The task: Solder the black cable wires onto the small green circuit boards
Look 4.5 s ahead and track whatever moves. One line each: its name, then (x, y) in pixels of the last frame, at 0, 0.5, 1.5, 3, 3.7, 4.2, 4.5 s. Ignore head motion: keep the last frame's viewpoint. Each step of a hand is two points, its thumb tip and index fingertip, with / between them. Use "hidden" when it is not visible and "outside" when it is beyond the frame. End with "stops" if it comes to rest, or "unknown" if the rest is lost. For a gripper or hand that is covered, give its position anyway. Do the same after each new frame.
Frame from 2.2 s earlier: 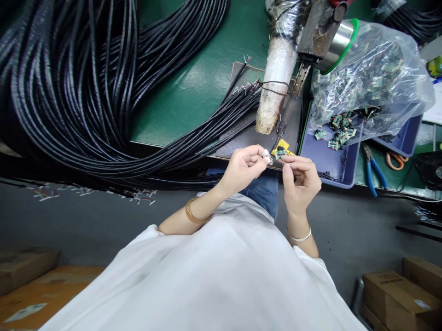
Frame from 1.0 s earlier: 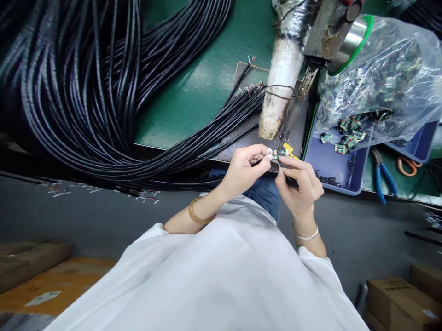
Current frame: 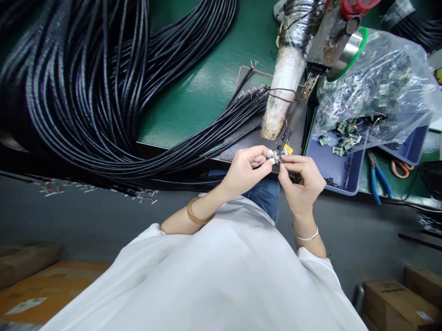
black cable: (258, 165) (260, 159) (255, 169) (258, 178) (258, 170) stops
small green circuit board: (280, 154) (285, 150) (282, 168) (277, 184) (281, 167) (283, 170) (282, 171)
left hand: (274, 162)/(272, 164) (276, 157)/(273, 160) (274, 170)/(269, 171) (275, 188)/(271, 185) (275, 173)/(270, 174) (276, 179)/(274, 179) (276, 178)/(273, 179)
right hand: (282, 166)/(281, 169) (283, 163)/(281, 164) (297, 170)/(295, 166) (282, 178)/(272, 171) (281, 186)/(275, 174) (279, 181)/(277, 174) (279, 178)/(278, 179)

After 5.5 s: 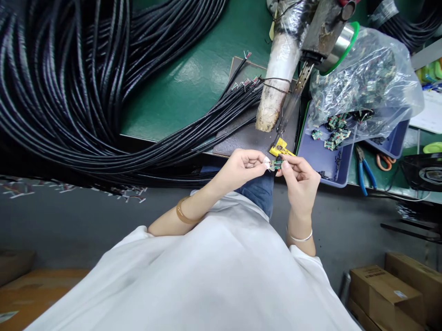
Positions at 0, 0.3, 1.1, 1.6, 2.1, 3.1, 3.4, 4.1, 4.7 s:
black cable: (254, 165) (255, 159) (255, 149) (255, 146) (255, 148) (255, 150) (256, 149) (254, 151) (255, 153)
small green circuit board: (276, 165) (279, 160) (278, 147) (280, 146) (280, 147) (279, 148) (278, 148) (278, 151) (278, 153)
left hand: (272, 168)/(268, 170) (271, 164)/(266, 166) (270, 152)/(268, 154) (271, 151)/(269, 151) (271, 151)/(271, 152) (269, 152)/(269, 155) (271, 153)/(268, 157) (268, 156)/(264, 162) (270, 158)/(262, 164)
right hand: (282, 163)/(280, 158) (301, 162)/(306, 147) (279, 158)/(280, 160) (279, 158)/(279, 160) (280, 157)/(279, 160) (279, 158)/(280, 165) (279, 157)/(278, 161) (278, 158)/(277, 161) (286, 164)/(286, 161)

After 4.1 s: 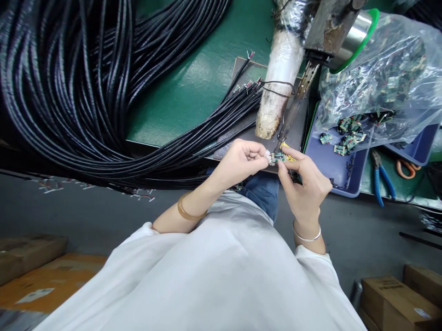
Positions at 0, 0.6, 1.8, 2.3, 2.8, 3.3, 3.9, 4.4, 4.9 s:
black cable: (255, 157) (256, 160) (257, 155) (258, 155) (257, 158) (251, 170) (252, 171) (255, 175) (254, 166)
small green circuit board: (280, 158) (280, 160) (281, 157) (282, 157) (280, 161) (280, 172) (274, 174) (275, 175) (277, 166)
left hand: (270, 163)/(265, 169) (272, 165)/(263, 172) (270, 162)/(265, 167) (275, 160)/(266, 168) (271, 164)/(262, 170) (272, 171)/(266, 172) (271, 173)/(268, 174) (270, 176)/(266, 176) (270, 167)/(266, 167)
right hand: (280, 165)/(279, 169) (289, 173)/(288, 170) (281, 168)/(282, 174) (283, 165)/(281, 169) (282, 169)/(282, 174) (286, 172)/(289, 175) (279, 181)/(275, 167) (279, 178)/(280, 179) (280, 174)/(283, 175)

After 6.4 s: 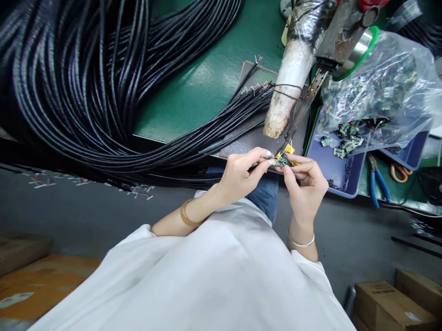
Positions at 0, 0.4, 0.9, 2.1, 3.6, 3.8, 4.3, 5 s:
black cable: (255, 166) (259, 164) (261, 158) stops
left hand: (270, 163)/(274, 162) (271, 160)/(273, 163) (274, 152)/(273, 161) (275, 155)/(274, 163) (275, 157)/(272, 165) stops

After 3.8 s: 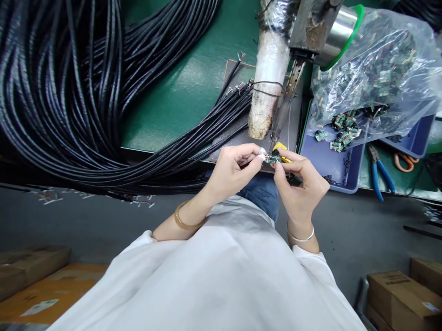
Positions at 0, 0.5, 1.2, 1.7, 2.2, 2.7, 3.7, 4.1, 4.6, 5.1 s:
black cable: (247, 163) (248, 161) (250, 162) (251, 167) (252, 185) (241, 176) (269, 220) (250, 175) (251, 174) (252, 178)
small green circuit board: (272, 159) (273, 159) (275, 160) (275, 164) (276, 181) (259, 172) (279, 220) (268, 163) (272, 160) (274, 164)
thin solder wire: hidden hidden (289, 132) (289, 131) (301, 139) (319, 124) (304, 118) (301, 137) (284, 138) (283, 142)
tiny black sleeve: hidden hidden hidden hidden hidden hidden (303, 165) (314, 168) (272, 173) (269, 173)
left hand: (265, 157)/(265, 165) (266, 158)/(265, 167) (267, 158)/(266, 168) (267, 163)/(269, 171) (266, 188)/(265, 190) (251, 180)/(251, 173) (266, 219)/(260, 228) (265, 177)/(267, 177) (265, 173)/(266, 175) (267, 178)/(269, 180)
right hand: (278, 166)/(277, 169) (278, 166)/(278, 171) (279, 167)/(279, 171) (279, 171)/(280, 175) (286, 186)/(283, 180) (319, 168)/(318, 170) (307, 165)/(309, 167) (314, 170)/(318, 169) (277, 172)/(275, 177) (273, 172)/(274, 181)

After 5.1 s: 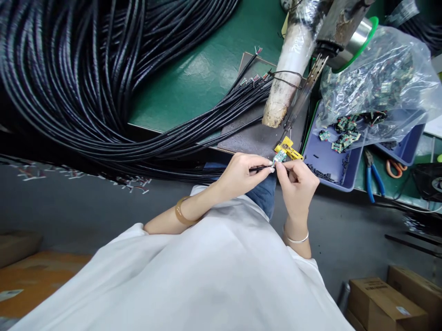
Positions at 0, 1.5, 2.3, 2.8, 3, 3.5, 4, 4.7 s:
black cable: (258, 168) (259, 155) (258, 148) (257, 151) (257, 148) (258, 154) (246, 182) hidden
small green circuit board: (280, 157) (281, 152) (284, 143) (282, 146) (284, 144) (283, 150) hidden hidden
thin solder wire: (291, 136) (299, 134) hidden hidden hidden hidden hidden (321, 114)
left hand: (272, 169)/(273, 172) (275, 158)/(271, 162) (274, 149)/(275, 150) (274, 151)/(274, 154) (274, 149)/(275, 152) (272, 156)/(272, 160) (258, 184)/(254, 187) unknown
right hand: (279, 164)/(279, 173) (304, 172)/(301, 159) (283, 157)/(283, 158) (282, 157)/(283, 158) (282, 155)/(282, 156) (289, 156)/(290, 157) unknown

